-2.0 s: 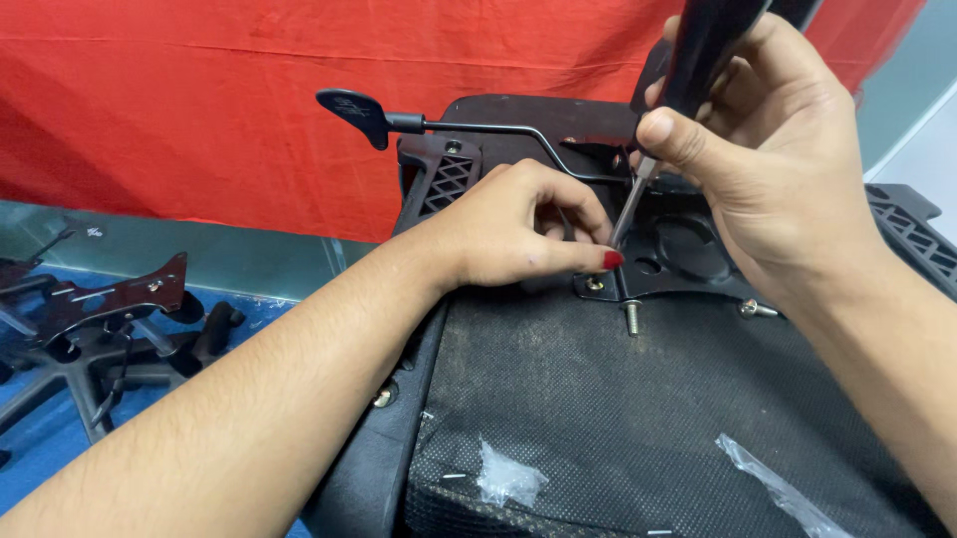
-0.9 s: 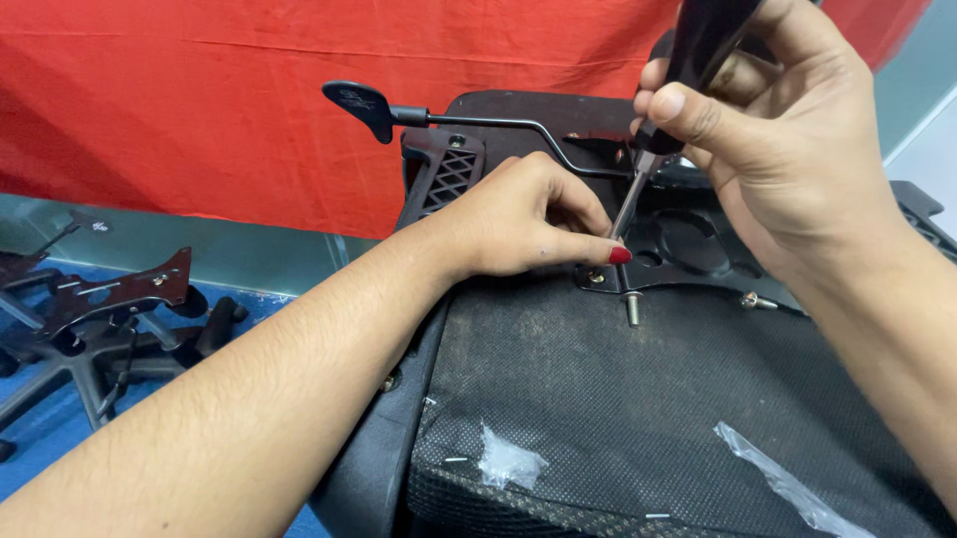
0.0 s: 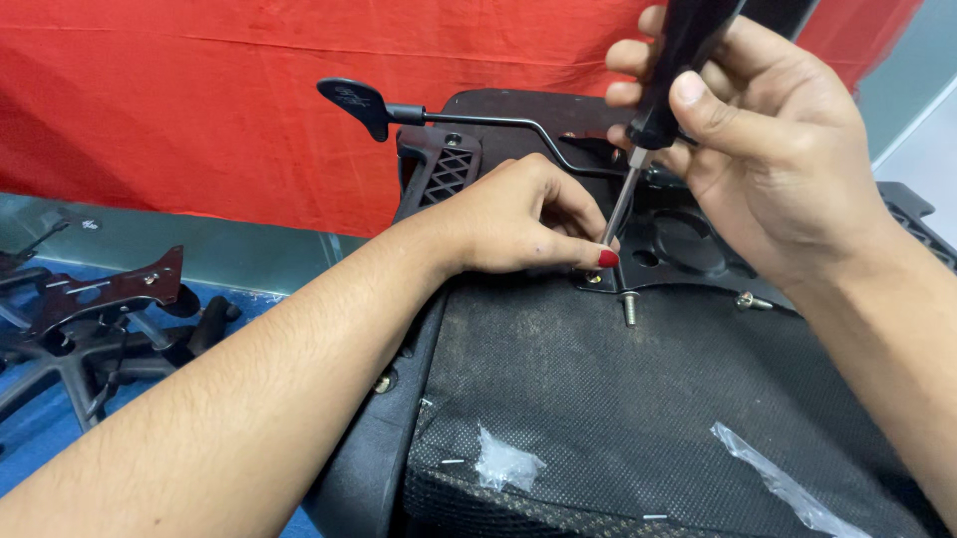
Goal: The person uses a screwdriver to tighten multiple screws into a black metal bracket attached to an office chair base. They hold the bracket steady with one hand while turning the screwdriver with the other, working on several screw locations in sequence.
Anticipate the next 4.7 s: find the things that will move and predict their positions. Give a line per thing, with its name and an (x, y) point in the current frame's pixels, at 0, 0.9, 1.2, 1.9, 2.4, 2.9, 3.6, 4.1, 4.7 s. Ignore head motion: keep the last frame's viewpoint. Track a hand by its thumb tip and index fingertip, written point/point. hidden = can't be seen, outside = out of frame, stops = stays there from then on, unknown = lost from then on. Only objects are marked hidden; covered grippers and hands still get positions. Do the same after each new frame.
black-handled screwdriver: (653, 117) (668, 114) (649, 106) (664, 107) (667, 112) (689, 118) (678, 124) (684, 119) (920, 95)
left hand: (608, 264)/(599, 256) (596, 221)/(594, 226) (595, 252)/(616, 239) (604, 276)/(603, 256) (618, 238)/(603, 241) (596, 149)/(585, 218) (600, 165)/(583, 228) (604, 171)/(581, 231) (619, 252)/(606, 249)
right hand: (681, 90)/(663, 27) (666, 112)/(684, 40) (636, 132)/(660, 45) (660, 112)/(670, 29) (686, 101)/(666, 32) (685, 125)/(693, 62) (700, 111)/(685, 55) (670, 114)/(690, 48) outside/(914, 70)

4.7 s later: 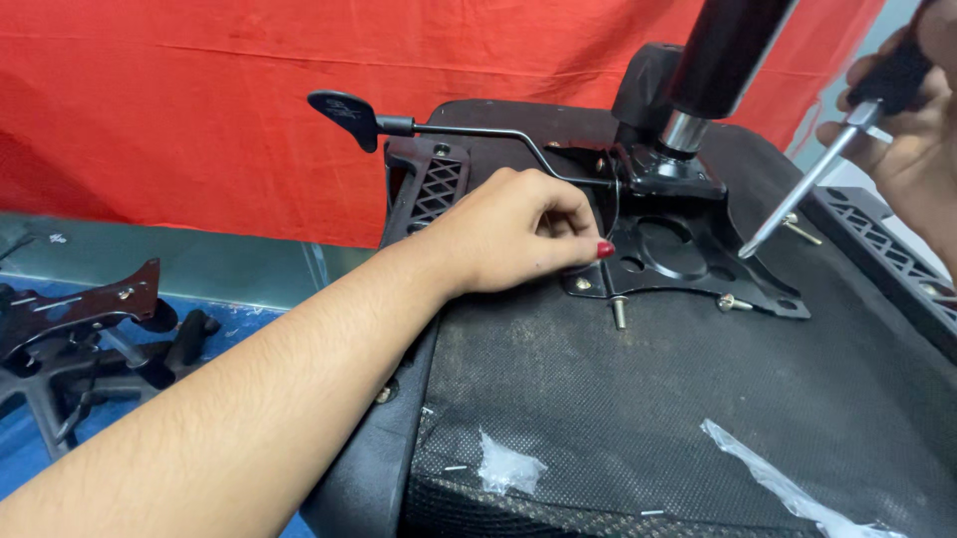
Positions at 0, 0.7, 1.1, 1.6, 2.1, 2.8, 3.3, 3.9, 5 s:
black-handled screwdriver: (882, 93) (909, 190) (909, 190) (939, 180) (889, 183) (955, 110) (808, 135) (942, 79) outside
silver bolt: (619, 312) (619, 316) (646, 308) (681, 297) stops
left hand: (605, 252)/(592, 250) (613, 338)/(612, 302) (638, 319)/(599, 295) (715, 306)/(666, 289) outside (943, 130)/(870, 161) (845, 27)/(788, 66) (766, 150)/(729, 120) (752, 268)/(686, 220)
right hand: (925, 60)/(876, 69) (943, 152)/(903, 169) (947, 163)/(911, 170) outside/(938, 160) (898, 135)/(881, 161) outside/(933, 98) (839, 153)/(809, 182) outside/(886, 190) outside/(911, 199)

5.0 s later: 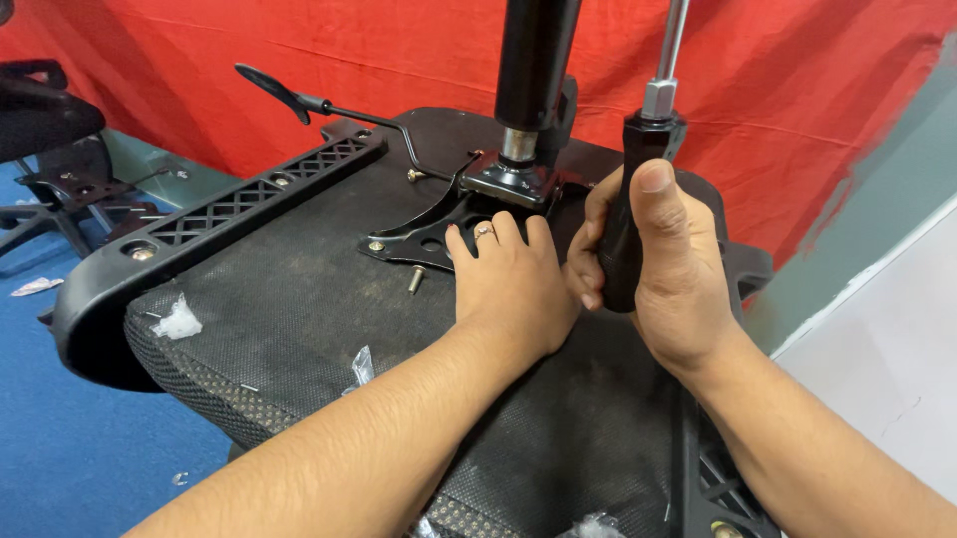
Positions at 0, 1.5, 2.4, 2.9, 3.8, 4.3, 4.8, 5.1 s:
black-handled screwdriver: (652, 134) (631, 110) (637, 213) (639, 222) (792, 217) (726, 177) (722, 161) (727, 159)
silver bolt with washer: (500, 292) (500, 292) (500, 292) (500, 292) (500, 292) (500, 292) (498, 291) (446, 274)
left hand: (579, 297)/(527, 238) (582, 277)/(528, 225) (592, 270)/(567, 226) (575, 246)/(545, 245) (520, 213)/(506, 242) (527, 214)/(500, 241) (506, 303)/(478, 275) (470, 294)/(426, 277)
right hand: (674, 172)/(598, 230) (654, 133)/(596, 186) (625, 253)/(623, 221) (617, 249)/(627, 203) (840, 161)/(867, 146) (660, 184)/(664, 199) (663, 168)/(655, 204) (664, 167)/(653, 205)

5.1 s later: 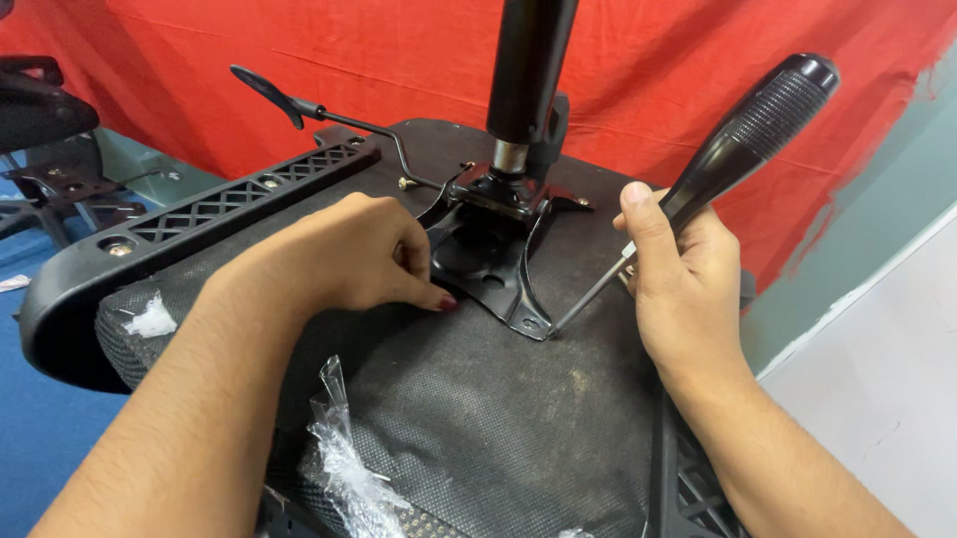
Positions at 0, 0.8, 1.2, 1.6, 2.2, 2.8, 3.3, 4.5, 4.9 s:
black-handled screwdriver: (697, 187) (708, 192) (706, 195) (699, 197) (698, 193) (733, 193) (736, 189) (679, 163) (663, 185)
silver bolt: hidden (342, 272) (335, 244) (345, 227) (364, 228) stops
silver bolt with washer: (422, 290) (314, 252) hidden hidden hidden (306, 239) stops
silver bolt with washer: (408, 184) (408, 184) (408, 184) (408, 184) (461, 231) (534, 296) (544, 302) hidden (534, 308)
left hand: (446, 312)/(404, 293) (347, 283)/(320, 250) (323, 249)/(313, 234) (379, 187)/(372, 164) (378, 185)/(370, 173) (532, 302)/(543, 288) (541, 316)/(560, 297) (539, 333)/(550, 305) (543, 328)/(549, 309)
right hand: (636, 193)/(627, 229) (651, 181)/(638, 225) (646, 186)/(635, 225) (646, 184)/(635, 225) (642, 183)/(632, 221) (671, 182)/(684, 202) (661, 176)/(669, 202) (661, 136)/(686, 136) (645, 163)/(676, 145)

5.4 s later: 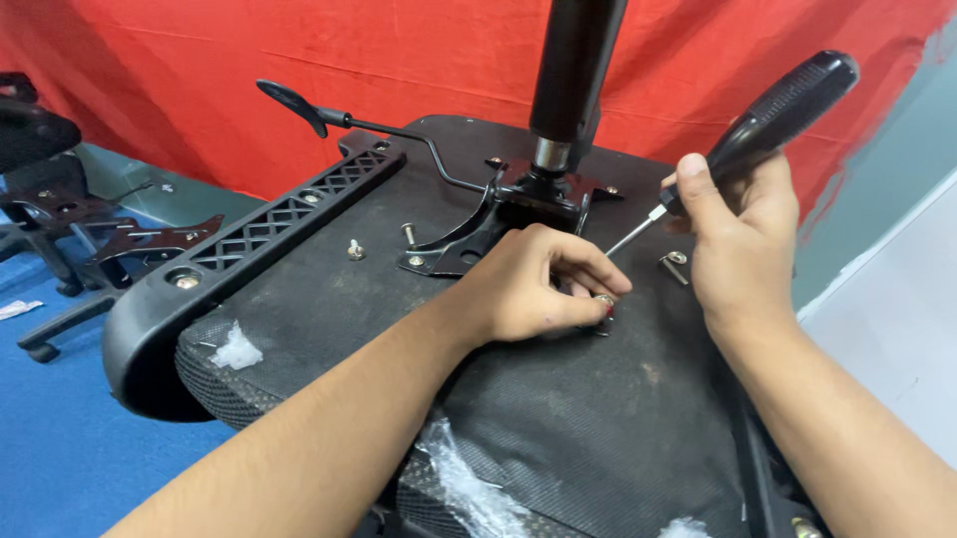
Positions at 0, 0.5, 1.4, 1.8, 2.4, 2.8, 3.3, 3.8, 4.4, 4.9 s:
black-handled screwdriver: (715, 167) (733, 163) (780, 175) (749, 174) (688, 157) (689, 164) (692, 161) (700, 164) (695, 160) (703, 159)
left hand: (609, 316)/(622, 291) (629, 317)/(623, 292) (621, 336)/(590, 308) (619, 329)/(595, 306) (615, 329)/(599, 300) (616, 333)/(592, 310) (614, 339)/(588, 311) (613, 332)/(589, 313) (615, 340)/(582, 316) (616, 340)/(588, 314)
right hand: (691, 156)/(710, 146) (698, 153)/(718, 144) (829, 148)/(820, 117) (777, 155)/(775, 139) (679, 151)/(711, 132) (692, 143)/(697, 135) (696, 146)/(721, 110) (685, 171)/(707, 159) (672, 164)/(701, 139) (682, 148)/(731, 118)

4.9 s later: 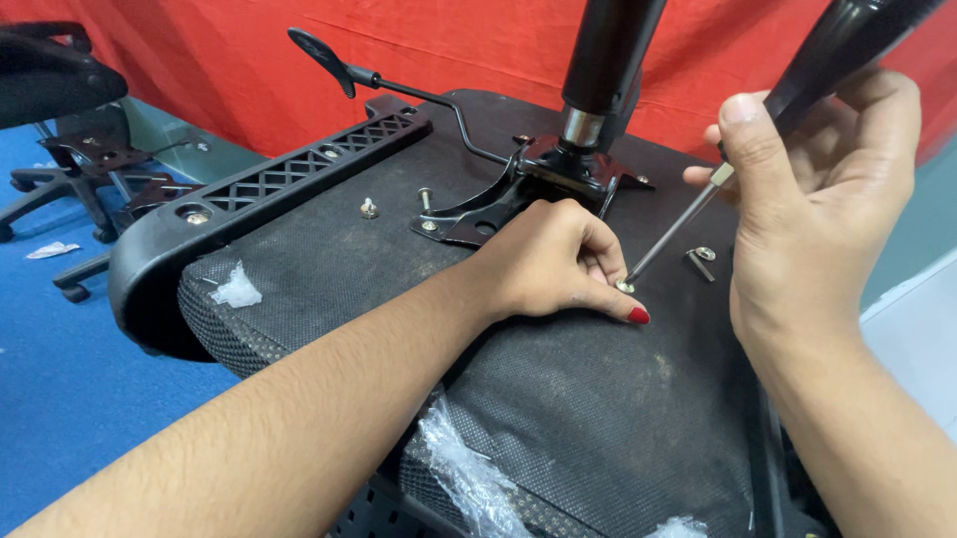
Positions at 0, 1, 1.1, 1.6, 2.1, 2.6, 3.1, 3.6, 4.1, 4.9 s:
black-handled screwdriver: (763, 129) (750, 130) (752, 133) (731, 132) (748, 131) (756, 126) (766, 131) (763, 129) (753, 130) (763, 130)
right hand: (741, 112)/(803, 84) (769, 121)/(814, 78) (772, 122)/(807, 85) (756, 125)/(796, 72) (728, 118)/(787, 88) (748, 122)/(762, 130) (746, 129)/(786, 106) (753, 116)/(800, 87) (765, 118)/(787, 83) (733, 127)/(784, 108)

